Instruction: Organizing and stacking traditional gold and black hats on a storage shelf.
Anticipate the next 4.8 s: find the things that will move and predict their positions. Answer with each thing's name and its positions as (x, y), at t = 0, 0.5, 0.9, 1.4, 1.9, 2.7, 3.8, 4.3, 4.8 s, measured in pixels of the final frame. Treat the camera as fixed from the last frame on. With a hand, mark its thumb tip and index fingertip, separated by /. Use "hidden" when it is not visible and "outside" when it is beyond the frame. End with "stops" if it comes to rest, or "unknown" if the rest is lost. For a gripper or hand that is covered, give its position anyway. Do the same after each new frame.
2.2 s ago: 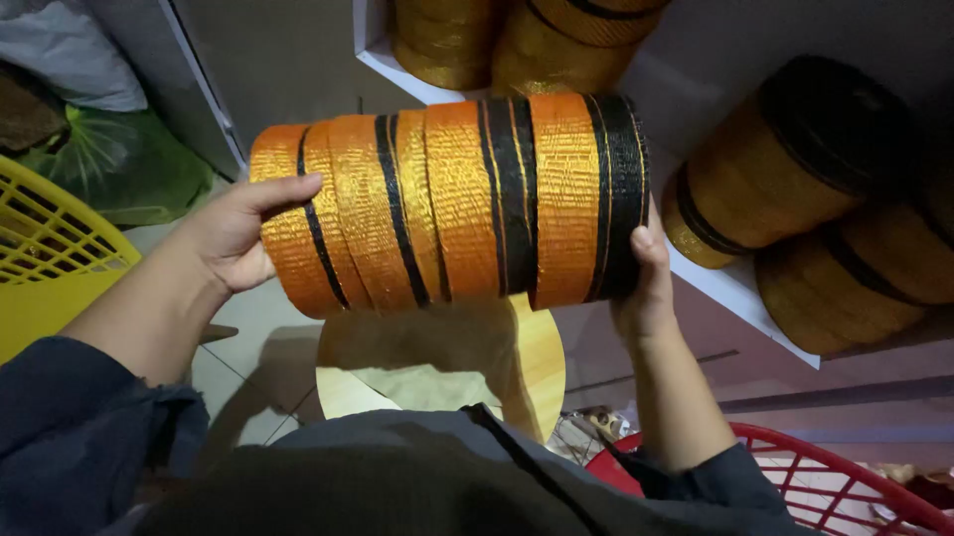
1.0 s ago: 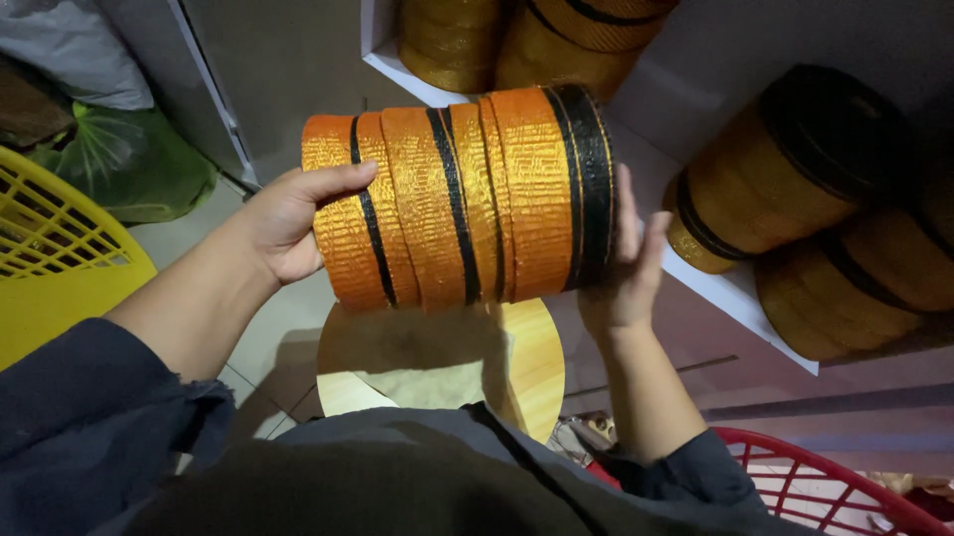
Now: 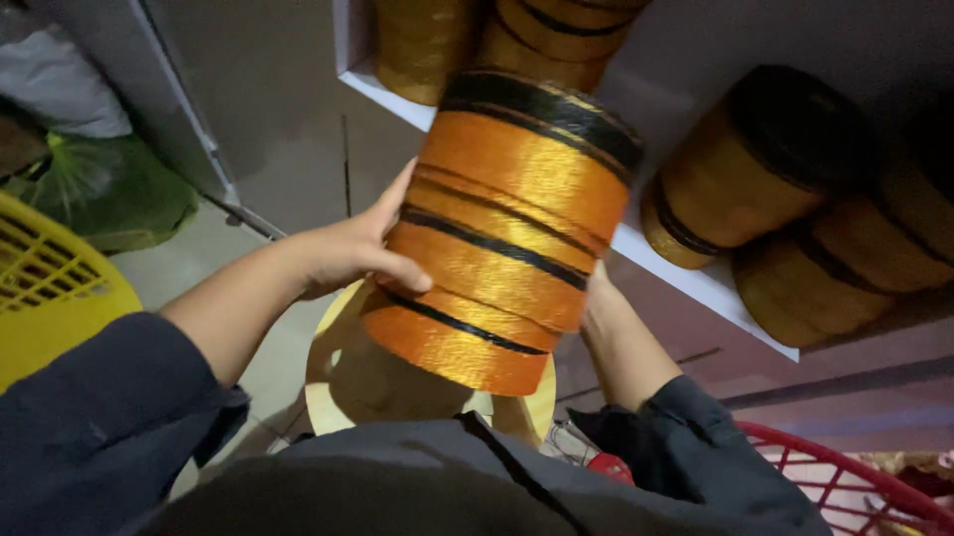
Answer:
orange-gold and black ribbon roll stack: (501, 231) (482, 260) (495, 302) (482, 296) (494, 285) (470, 260) (515, 252) (509, 256) (501, 269)
left hand: (427, 287)/(415, 158) (408, 209)/(433, 212) (442, 226)/(463, 225) (444, 203)/(468, 214) (470, 178)/(492, 172) (420, 137)/(462, 182) (453, 168)/(450, 185) (455, 158)/(464, 179) (447, 164)/(466, 189)
right hand: (564, 213)/(509, 223) (583, 232)/(514, 245) (611, 292)/(536, 284) (599, 298)/(523, 277) (616, 303)/(545, 271) (561, 306)/(583, 261) (591, 261)/(621, 238) (578, 276)/(666, 212) (575, 314)/(666, 193)

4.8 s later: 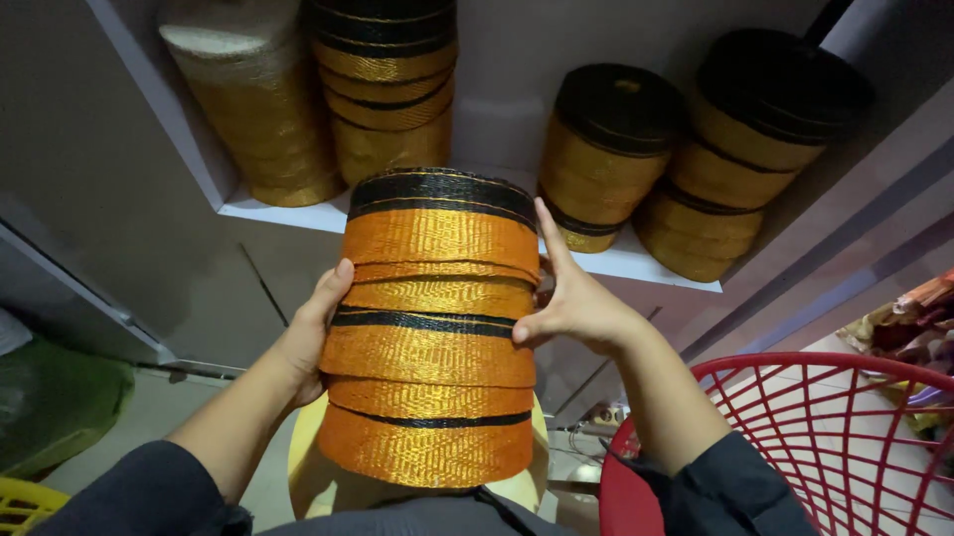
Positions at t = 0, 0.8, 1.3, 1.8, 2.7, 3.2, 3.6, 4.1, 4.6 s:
orange-gold and black ribbon roll stack: (434, 326) (451, 277) (385, 279) (408, 303) (414, 307) (429, 260) (454, 200) (491, 168) (491, 167)
left hand: (344, 259)/(377, 268) (330, 243)/(396, 251) (268, 249)/(345, 249) (281, 244)/(357, 253) (306, 267)/(353, 269) (381, 268)/(340, 236) (457, 231)/(366, 172) (497, 217)/(417, 162) (495, 201)/(470, 97)
right hand: (511, 338)/(544, 201) (567, 252)/(508, 251) (483, 267)/(482, 228) (505, 271)/(471, 250) (484, 287)/(498, 243) (518, 245)/(521, 209) (521, 222)/(522, 188) (543, 200)/(537, 169) (506, 199)/(563, 110)

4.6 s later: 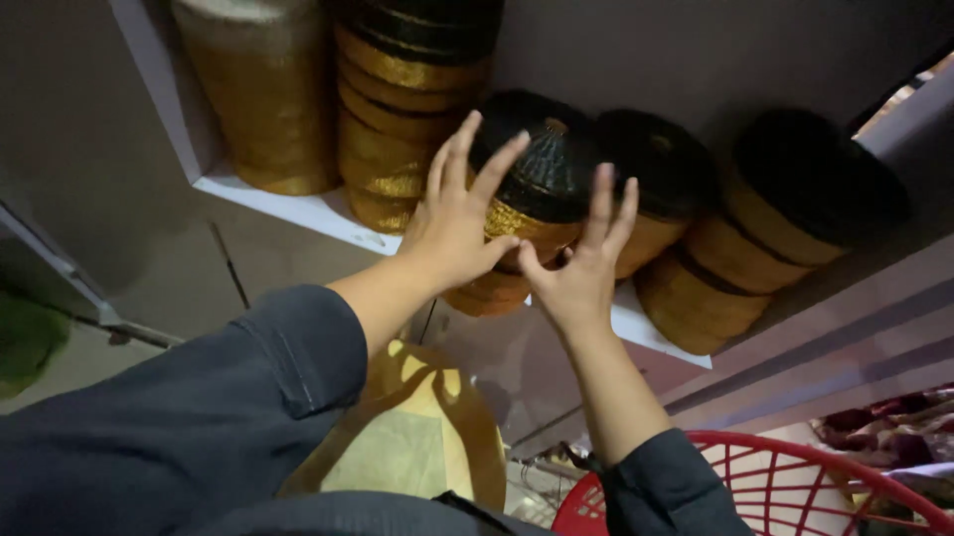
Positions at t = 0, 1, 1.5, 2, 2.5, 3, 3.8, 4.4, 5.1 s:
orange-gold and black ribbon roll stack: (519, 208) (588, 196) (611, 198) (604, 184) (596, 168) (591, 162) (587, 157) (597, 165) (584, 159)
wide gold ribbon roll stack with black top and stripe: (802, 201) (802, 201) (802, 201) (802, 201) (802, 201) (802, 201) (802, 201) (827, 201) (832, 196)
left hand: (515, 244)/(512, 133) (520, 241)/(556, 149) (527, 243)/(550, 132) (548, 194)/(546, 116) (552, 198)/(550, 101) (552, 206)/(556, 93) (569, 205)/(511, 101) (572, 210)/(620, 99) (553, 211)/(610, 118)
right hand: (527, 243)/(608, 167) (547, 242)/(607, 173) (562, 241)/(625, 173) (553, 231)/(636, 149) (568, 210)/(632, 131) (576, 201)/(639, 122) (576, 210)/(615, 120) (798, 212)/(911, 152) (826, 218)/(951, 202)

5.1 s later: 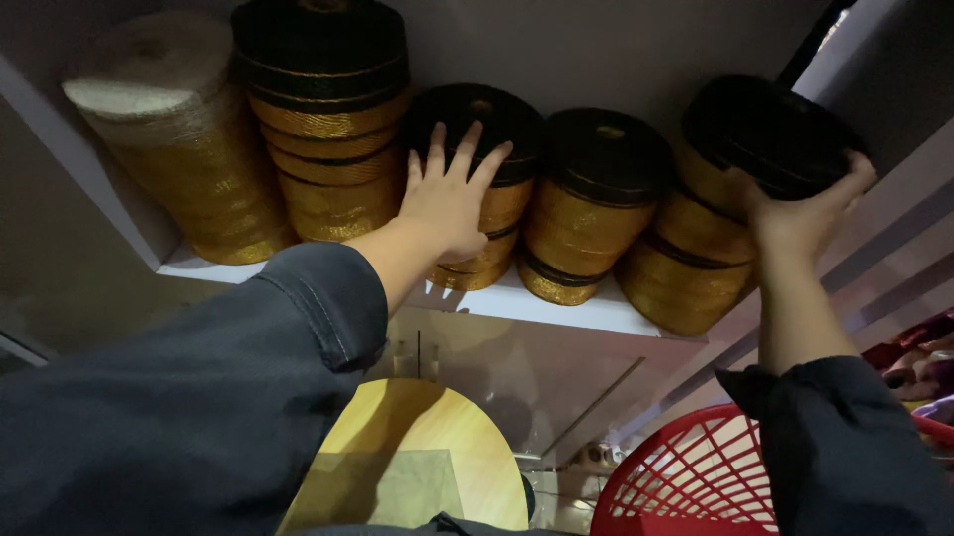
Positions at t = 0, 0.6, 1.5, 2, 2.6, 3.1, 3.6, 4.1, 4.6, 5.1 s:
wide gold ribbon roll stack with black top and stripe: (757, 167) (754, 163) (750, 162) (734, 158) (731, 166) (731, 166) (746, 169) (720, 154) (727, 160) (714, 157)
short gold ribbon roll stack with black top: (683, 283) (683, 283) (683, 283) (683, 283) (683, 283) (659, 296) (667, 302) (656, 288) (663, 296) (668, 292)
left hand: (477, 238)/(507, 143) (473, 233)/(503, 138) (473, 234)/(501, 141) (477, 236)/(496, 142) (495, 275)/(499, 174) (622, 260)/(613, 186) (722, 253)/(813, 167) (707, 218)/(789, 162) (706, 233)/(758, 157) (691, 184)/(633, 131)
right hand: (745, 190)/(848, 153) (773, 174)/(841, 167) (760, 151)/(869, 155) (739, 162)/(807, 132) (721, 205)/(821, 145) (653, 301)/(727, 284) (674, 318)/(721, 290) (650, 314)/(718, 278) (654, 311)/(719, 273) (715, 170)/(823, 106)

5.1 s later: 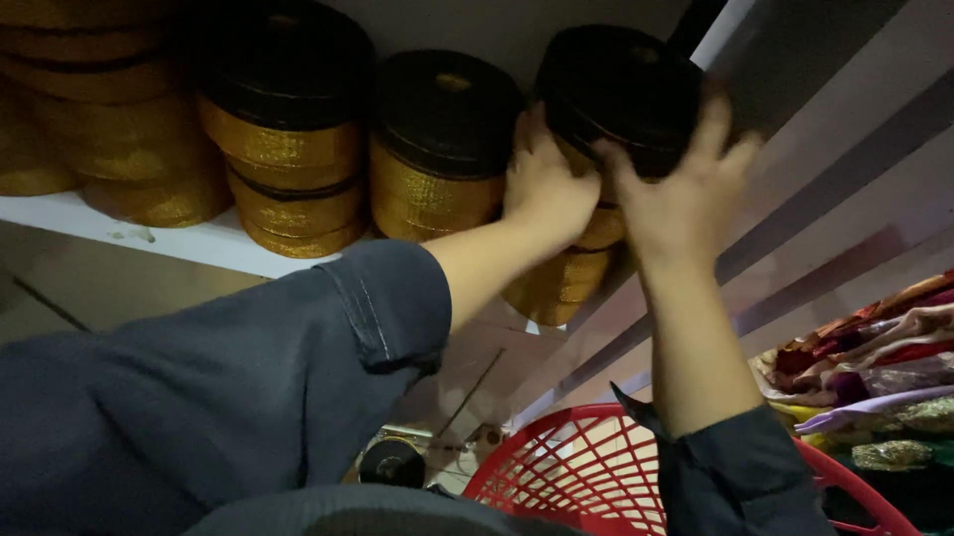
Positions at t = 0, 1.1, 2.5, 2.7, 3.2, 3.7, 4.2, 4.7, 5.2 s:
wide gold ribbon roll stack with black top and stripe: (614, 131) (645, 118) (285, 23) (301, 62) stops
short gold ribbon roll stack with black top: (558, 283) (558, 283) (558, 283) (534, 227) (566, 230) (577, 231) (586, 230) (577, 233) (586, 236)
tapered gold ribbon roll stack with black top: (443, 152) (443, 152) (443, 152) (443, 152) (443, 152) (443, 152) (443, 152) (443, 152) (448, 191)
left hand: (592, 160)/(535, 93) (522, 148)/(523, 156) (226, 38)/(169, 45) (284, 173)/(254, 207) (455, 237)/(408, 265) (520, 244)/(510, 255) (575, 230)/(584, 247) (506, 252)/(481, 252) (438, 176)/(376, 168)
right hand: (615, 146)/(721, 84) (602, 156)/(707, 145) (400, 132)/(436, 55) (563, 214)/(603, 172) (579, 284)/(602, 211) (591, 253)/(650, 243) (635, 231)/(603, 243) (623, 248)/(598, 251) (458, 190)/(531, 122)

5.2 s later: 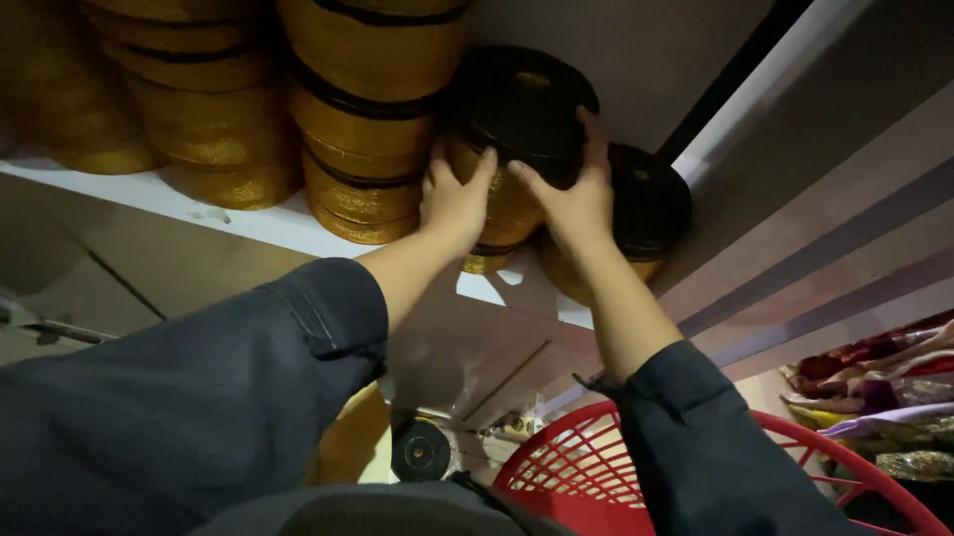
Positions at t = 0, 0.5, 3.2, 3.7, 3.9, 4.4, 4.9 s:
wide gold ribbon roll stack with black top and stripe: (374, 37) (374, 37) outside outside outside outside outside
tapered gold ribbon roll stack with black top: (510, 161) (517, 153) (487, 169) stops
left hand: (492, 154)/(432, 145) (500, 140)/(439, 161) (415, 77)/outside (417, 92)/outside (415, 85)/outside (413, 85)/(290, 2) (416, 77)/outside
right hand: (512, 167)/(588, 107) (505, 195)/(564, 108) (415, 3)/outside (367, 25)/outside outside outside outside

